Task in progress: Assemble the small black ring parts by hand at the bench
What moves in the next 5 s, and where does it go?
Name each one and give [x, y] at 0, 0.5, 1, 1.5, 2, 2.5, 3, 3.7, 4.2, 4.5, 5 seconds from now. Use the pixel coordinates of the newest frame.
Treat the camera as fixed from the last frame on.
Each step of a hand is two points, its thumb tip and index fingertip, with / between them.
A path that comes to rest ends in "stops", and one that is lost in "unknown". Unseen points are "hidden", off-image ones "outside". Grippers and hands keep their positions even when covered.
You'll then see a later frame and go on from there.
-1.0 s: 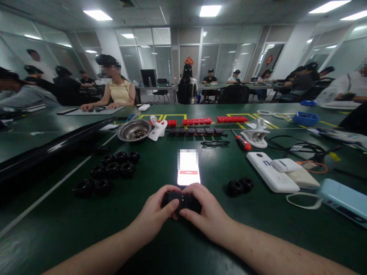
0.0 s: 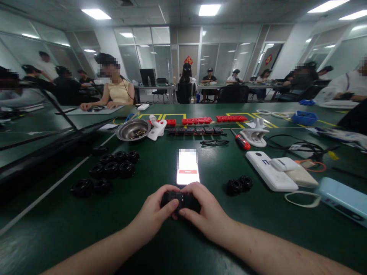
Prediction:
right hand: [182, 211]/[182, 199] [182, 213]/[181, 197] [182, 213]/[183, 199] [182, 206]/[184, 203] [182, 207]/[184, 205] [183, 203]/[184, 205] [182, 206]/[184, 204] [182, 210]/[182, 201] stops

